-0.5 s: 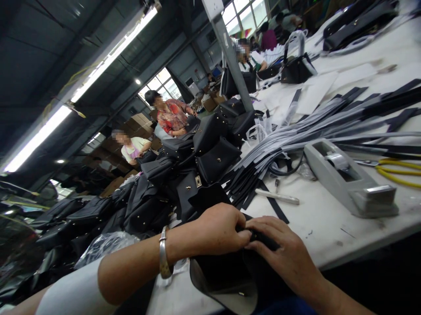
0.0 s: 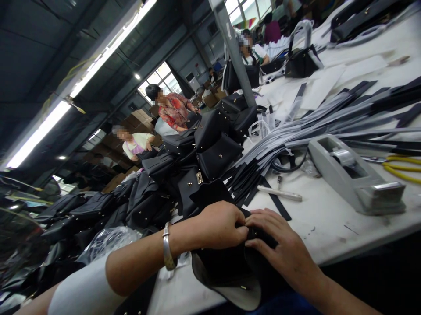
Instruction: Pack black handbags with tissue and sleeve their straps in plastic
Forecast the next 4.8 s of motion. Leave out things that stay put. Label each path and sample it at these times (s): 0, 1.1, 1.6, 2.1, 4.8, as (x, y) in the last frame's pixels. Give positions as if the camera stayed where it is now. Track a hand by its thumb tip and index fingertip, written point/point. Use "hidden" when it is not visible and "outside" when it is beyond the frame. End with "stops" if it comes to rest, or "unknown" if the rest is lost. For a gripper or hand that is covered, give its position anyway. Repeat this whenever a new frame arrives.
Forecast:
black handbag with gold buckles: (232, 258) (220, 266) (231, 260) (242, 254) hidden
black strap in plastic sleeve: (255, 234) (250, 245) hidden hidden hidden
left hand: (247, 231)/(236, 238) (239, 245)/(238, 250) unknown
right hand: (249, 238)/(247, 224) (242, 250)/(240, 237) unknown

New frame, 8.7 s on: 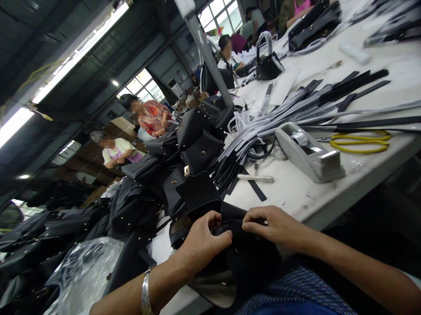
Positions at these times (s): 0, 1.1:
white-handled hand tool: (256, 178) (278, 222)
right hand: (243, 216)/(246, 223) (251, 234)/(255, 245)

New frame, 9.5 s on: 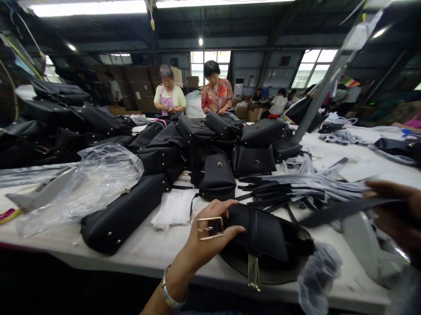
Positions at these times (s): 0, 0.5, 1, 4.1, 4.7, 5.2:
black handbag with gold buckles: (266, 245) (264, 243) (261, 250) (268, 261) (275, 265) (279, 260)
black strap in plastic sleeve: hidden hidden (302, 248) (272, 237) (350, 213) (311, 226)
left hand: (241, 226)/(237, 203) (240, 226)/(249, 216) (239, 215)/(239, 205) (248, 226)/(247, 207) (288, 258)/(285, 241) (269, 236)/(272, 229)

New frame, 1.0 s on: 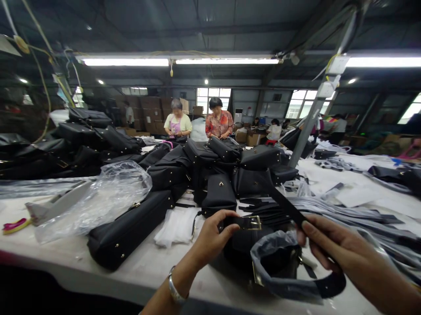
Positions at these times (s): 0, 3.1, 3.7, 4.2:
black handbag with gold buckles: (260, 258) (265, 264) (272, 272) (277, 270)
black strap in plastic sleeve: (293, 254) (267, 243) (325, 221) (300, 235)
left hand: (240, 226)/(240, 218) (247, 231)/(247, 218) (283, 265)/(280, 251) (267, 247)/(270, 241)

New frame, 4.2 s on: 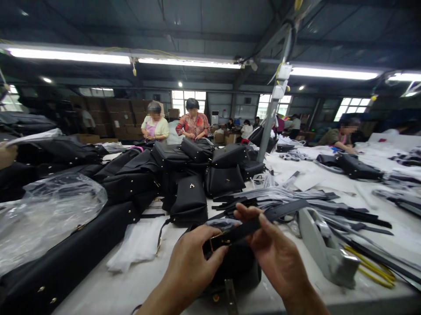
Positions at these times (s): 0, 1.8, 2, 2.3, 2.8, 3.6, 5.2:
black handbag with gold buckles: (230, 270) (220, 267) (218, 268) (220, 267) (221, 270) (210, 260) (208, 257)
black strap in plastic sleeve: (250, 227) (259, 228) (249, 241) (239, 235) (236, 236) (207, 225) (204, 224)
left hand: (222, 247)/(226, 239) (211, 253)/(212, 230) (208, 245)/(208, 230) (213, 250)/(211, 233) (211, 249)/(211, 233) (189, 232)/(191, 234) (198, 238)/(196, 227)
right hand: (263, 212)/(252, 208) (326, 227)/(307, 212) (301, 227)/(293, 225) (258, 237)/(255, 236) unknown

